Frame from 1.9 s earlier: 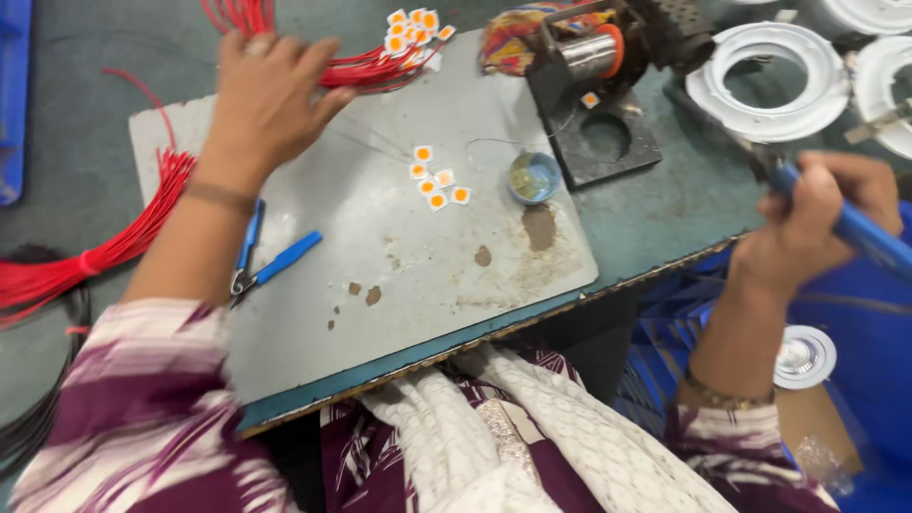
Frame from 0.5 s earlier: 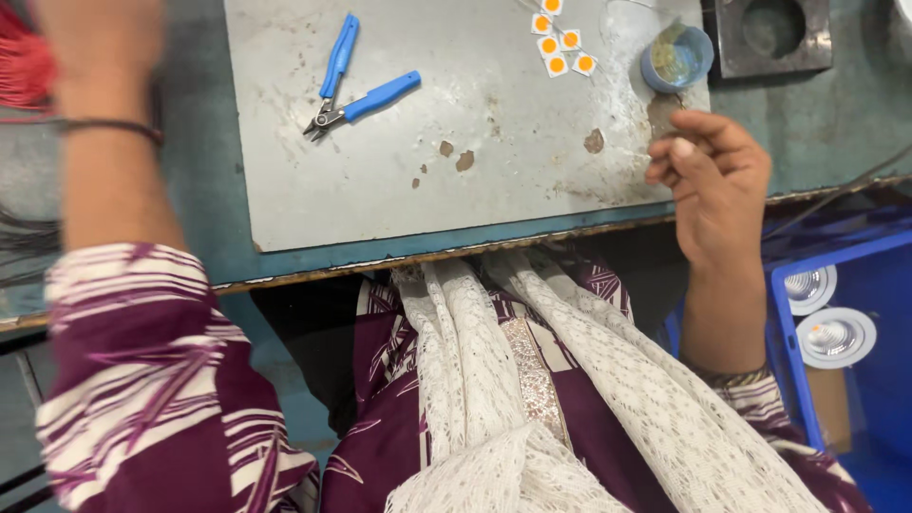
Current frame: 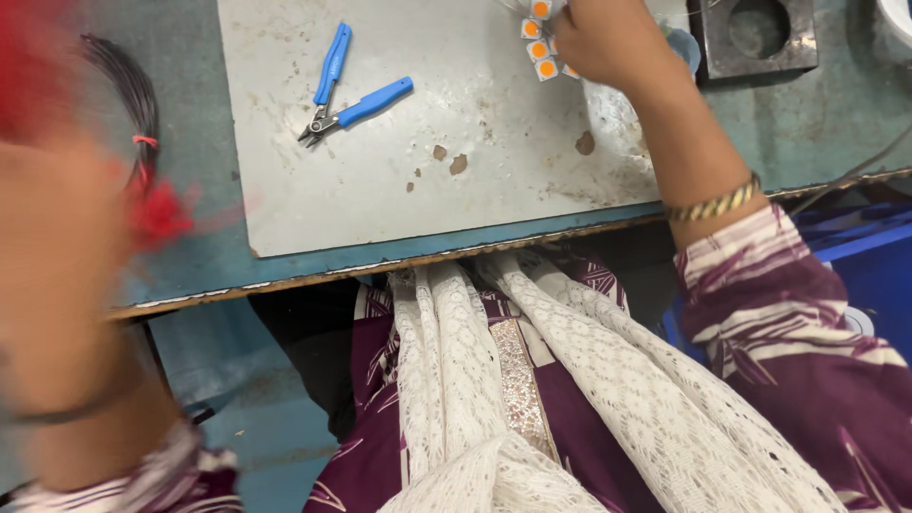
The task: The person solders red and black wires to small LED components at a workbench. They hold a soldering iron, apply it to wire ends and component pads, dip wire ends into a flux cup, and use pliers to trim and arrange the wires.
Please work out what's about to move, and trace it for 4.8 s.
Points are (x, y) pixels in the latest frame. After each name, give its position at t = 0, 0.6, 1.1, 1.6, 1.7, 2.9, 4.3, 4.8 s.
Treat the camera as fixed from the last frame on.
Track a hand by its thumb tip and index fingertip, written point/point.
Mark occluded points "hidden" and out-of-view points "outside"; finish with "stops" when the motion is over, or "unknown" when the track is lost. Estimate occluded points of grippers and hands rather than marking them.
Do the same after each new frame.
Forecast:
tied bundle of red wires: (86, 164) (286, 239) (275, 232) (282, 198) stops
length of silver solder wire: outside outside outside outside outside (569, 207) (615, 220) (590, 214)
left hand: (165, 107)/(132, 90) (392, 190)/(381, 155) (376, 167)/(346, 119) (445, 144)/(426, 88) (468, 104)/(459, 41) (324, 79)/(333, 60) (598, 234)/(612, 197) (587, 205)/(583, 203)
right hand: (567, 17)/(563, 13) (601, 97)/(571, 48) (482, 53)/(463, 10) outside outside (761, 298)/(750, 291) (633, 223)/(650, 208) (600, 222)/(605, 208)

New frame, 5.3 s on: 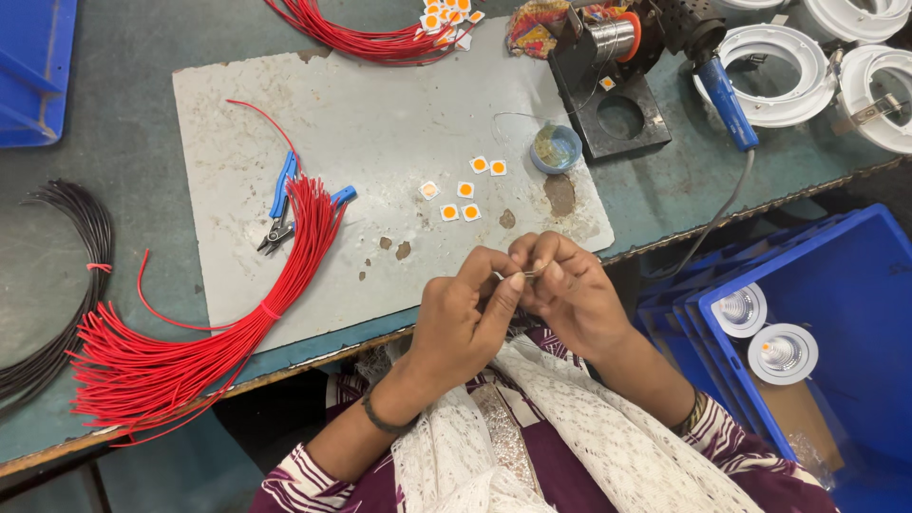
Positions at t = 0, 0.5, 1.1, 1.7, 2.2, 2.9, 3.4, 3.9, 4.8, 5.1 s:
length of silver solder wire: (519, 275) (511, 307) (541, 278) hidden hidden hidden hidden (533, 293) hidden hidden
left hand: (515, 277)/(510, 275) (509, 305)/(507, 300) (508, 316)/(514, 297) (490, 309)/(489, 287) (436, 256)/(441, 242) (440, 269)/(444, 260) (462, 300)/(469, 295) (470, 341)/(478, 339) (560, 404)/(560, 399) (556, 407)/(563, 401)
right hand: (554, 270)/(544, 272) (580, 304)/(527, 326) (715, 288)/(575, 260) (556, 253)/(510, 188) unknown

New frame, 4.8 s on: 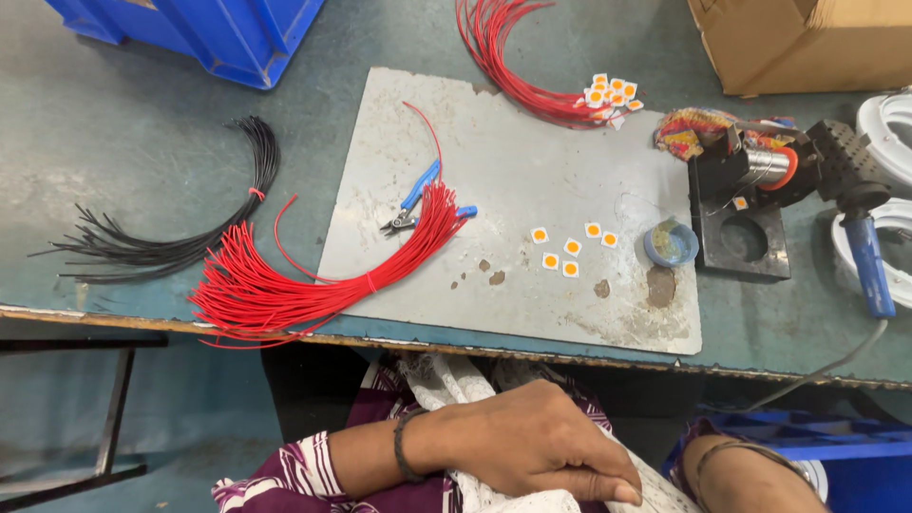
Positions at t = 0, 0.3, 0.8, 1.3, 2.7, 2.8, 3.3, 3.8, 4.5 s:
length of silver solder wire: hidden hidden (581, 385) (662, 470) (678, 492) (672, 490) (516, 458) (512, 453) (599, 475)
left hand: (616, 504)/(611, 498) (616, 506)/(619, 502) (448, 342)/(453, 333) (451, 424)/(468, 414) (420, 441)/(418, 442) (390, 465)/(390, 470) (323, 419)/(335, 430) (324, 416)/(330, 428) (366, 467)/(373, 488)
right hand: (886, 502)/(797, 385) outside/(823, 397) (847, 461)/(764, 390) outside/(895, 494) outside outside outside (707, 511)/(687, 489) outside/(802, 498)

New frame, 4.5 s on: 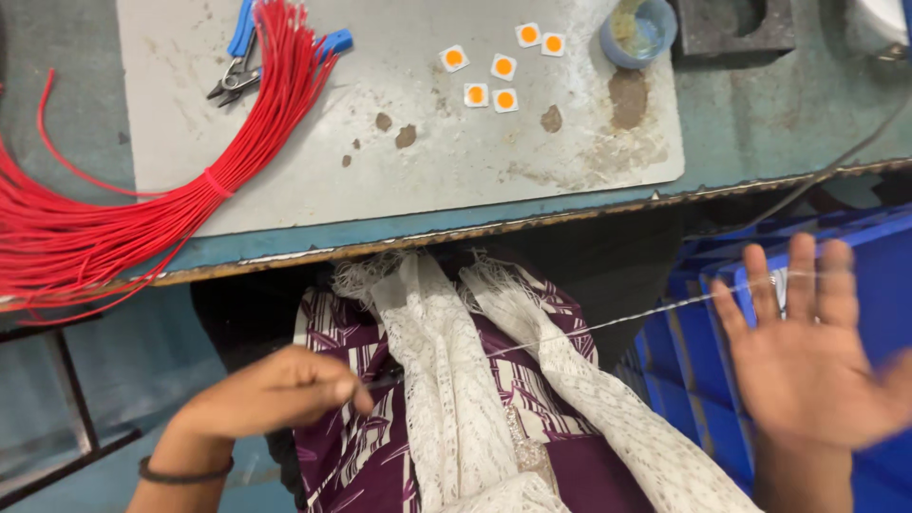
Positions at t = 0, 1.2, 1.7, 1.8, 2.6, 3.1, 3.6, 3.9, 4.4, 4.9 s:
length of silver solder wire: (584, 331) (540, 317) (568, 326) (579, 313) (576, 313) (570, 318) (592, 325) (598, 344) (503, 324) (476, 344)
left hand: (323, 390)/(342, 406) (324, 315)/(340, 319) (295, 348)/(319, 343) (304, 373)/(324, 373) (310, 324)/(324, 328) (317, 366)/(331, 372) (312, 385)/(333, 395) (314, 361)/(329, 363) (284, 316)/(297, 327) (245, 326)/(263, 327)
right hand: (895, 345)/(810, 297) (816, 309)/(788, 320) (907, 339)/(824, 314) (908, 336)/(821, 263) (856, 302)/(776, 321) (905, 346)/(803, 293) (849, 326)/(774, 294) outside/(864, 353) (819, 346)/(715, 340) (831, 354)/(726, 312)

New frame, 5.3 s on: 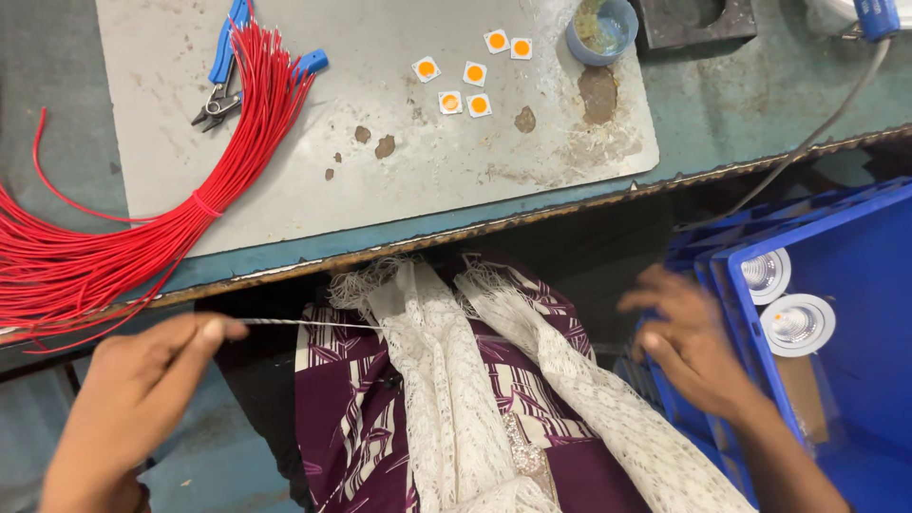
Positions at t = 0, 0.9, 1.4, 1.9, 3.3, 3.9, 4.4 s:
length of silver solder wire: (413, 331) (553, 291) (433, 326) (378, 326) (502, 199) (478, 275) (586, 330)
left hand: (216, 350)/(227, 347) (306, 354)/(326, 365) (244, 363)/(264, 370) (191, 335)/(214, 339) (478, 189)/(514, 201) (468, 314)/(453, 267) (525, 374)/(511, 372)
right hand: (666, 329)/(633, 319) (786, 302)/(737, 265) (749, 318)/(720, 286) (720, 354)/(672, 303) (589, 192)/(564, 190) (505, 289)/(498, 285) (698, 309)/(672, 252)

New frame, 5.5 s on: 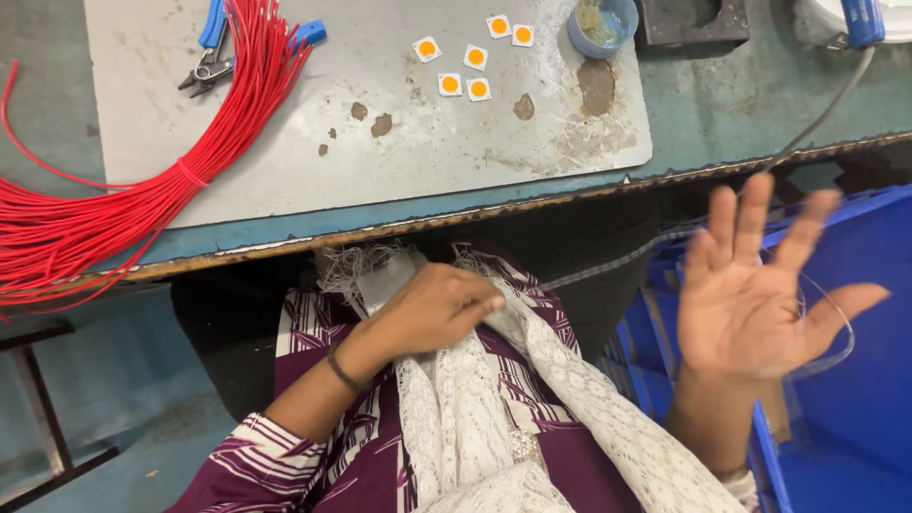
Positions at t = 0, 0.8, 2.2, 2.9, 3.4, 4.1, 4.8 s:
length of silver solder wire: (606, 266) (635, 319) (582, 312) (531, 282) (549, 273) (557, 288) (538, 297)
left hand: (506, 307)/(505, 313) (556, 353)/(544, 349) (538, 332)/(541, 329) (462, 268)/(458, 264) (525, 302)/(529, 245) (532, 297)/(537, 284) (525, 289)/(528, 286)
right hand: (858, 305)/(778, 222) (829, 324)/(723, 258) (758, 286)/(626, 244) (619, 312)/(579, 328) (586, 284)/(571, 306) (598, 282)/(568, 307) (627, 292)/(555, 306)

